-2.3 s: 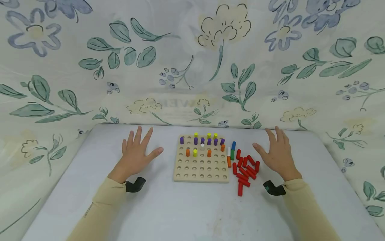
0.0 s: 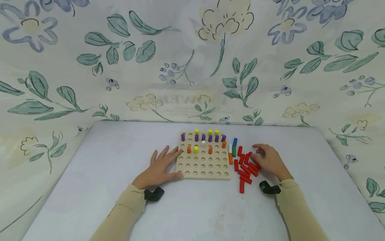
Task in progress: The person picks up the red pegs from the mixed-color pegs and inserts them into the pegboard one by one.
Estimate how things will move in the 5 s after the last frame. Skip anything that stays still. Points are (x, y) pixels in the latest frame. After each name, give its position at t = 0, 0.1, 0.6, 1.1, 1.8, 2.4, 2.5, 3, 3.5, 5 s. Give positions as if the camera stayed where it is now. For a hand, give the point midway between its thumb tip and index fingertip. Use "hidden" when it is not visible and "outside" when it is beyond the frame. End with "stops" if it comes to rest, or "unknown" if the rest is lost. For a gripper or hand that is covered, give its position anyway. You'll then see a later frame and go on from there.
red wooden peg: (251, 156) (251, 156) (253, 154) (252, 150) (247, 147) (239, 148) (237, 149) (227, 152) (215, 154) (185, 160)
right hand: (241, 151) (240, 152) (240, 154) (241, 149) (235, 146) (227, 149) (226, 149) (215, 153) (203, 155) (175, 159)

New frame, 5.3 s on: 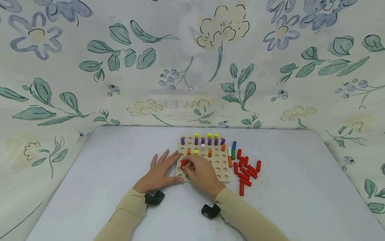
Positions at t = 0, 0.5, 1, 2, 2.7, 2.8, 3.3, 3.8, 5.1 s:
right hand: (173, 163) (171, 164) (171, 165) (171, 165) (179, 161) (182, 160) (193, 156) (205, 155) (233, 152)

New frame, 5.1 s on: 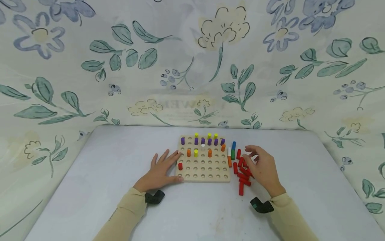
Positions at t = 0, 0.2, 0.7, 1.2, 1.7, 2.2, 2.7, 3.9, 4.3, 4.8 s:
red wooden peg: (258, 167) (258, 167) (258, 167) (258, 167) (258, 167) (259, 164) (259, 161) (254, 156) (251, 155) (246, 155)
right hand: (233, 151) (236, 151) (243, 151) (247, 154) (247, 159) (247, 162) (247, 161) (243, 155) (239, 154) (234, 154)

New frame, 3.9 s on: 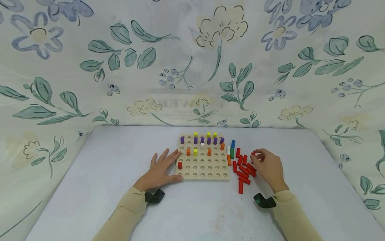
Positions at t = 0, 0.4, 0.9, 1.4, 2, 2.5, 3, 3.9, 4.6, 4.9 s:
red wooden peg: (253, 155) (250, 153) (245, 153) (236, 155) (225, 156) (215, 158) (204, 162) (189, 165) (181, 168) (180, 169)
right hand: (242, 153) (239, 152) (233, 153) (224, 155) (213, 157) (202, 160) (192, 163) (178, 166) (171, 168) (170, 169)

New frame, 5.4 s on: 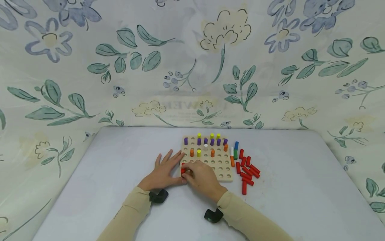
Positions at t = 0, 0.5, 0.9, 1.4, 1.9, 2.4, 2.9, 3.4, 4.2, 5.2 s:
right hand: (173, 171) (174, 172) (175, 172) (183, 168) (192, 164) (198, 160) (204, 155) (212, 150) (223, 145) (230, 147)

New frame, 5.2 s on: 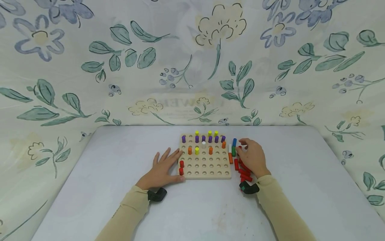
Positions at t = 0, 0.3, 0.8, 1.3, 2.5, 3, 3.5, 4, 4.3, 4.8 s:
red wooden peg: (239, 149) (239, 149) (240, 149) (240, 148) (242, 147) (240, 145) (237, 143) (234, 143) (232, 144) (228, 146)
right hand: (228, 144) (228, 145) (228, 148) (228, 149) (232, 147) (230, 144) (227, 143) (223, 143) (221, 144) (217, 145)

